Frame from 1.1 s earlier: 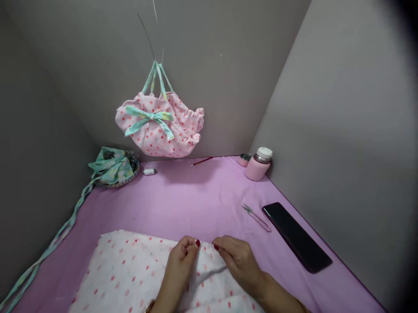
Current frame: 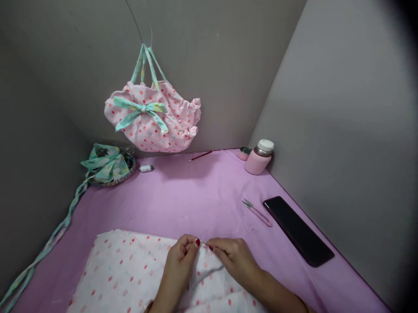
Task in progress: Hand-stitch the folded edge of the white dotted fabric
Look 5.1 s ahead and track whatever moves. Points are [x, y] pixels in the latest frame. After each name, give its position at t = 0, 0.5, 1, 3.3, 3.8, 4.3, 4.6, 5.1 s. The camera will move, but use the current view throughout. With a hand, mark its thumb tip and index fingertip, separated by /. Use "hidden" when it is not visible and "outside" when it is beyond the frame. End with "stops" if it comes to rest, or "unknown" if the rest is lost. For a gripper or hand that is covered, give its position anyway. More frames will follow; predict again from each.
white dotted fabric: [159, 272] [159, 272] [159, 272] [142, 292] [151, 281] stops
right hand: [214, 248]/[201, 247] [212, 248]/[201, 238] [213, 249]/[199, 243] [210, 253]/[200, 250] stops

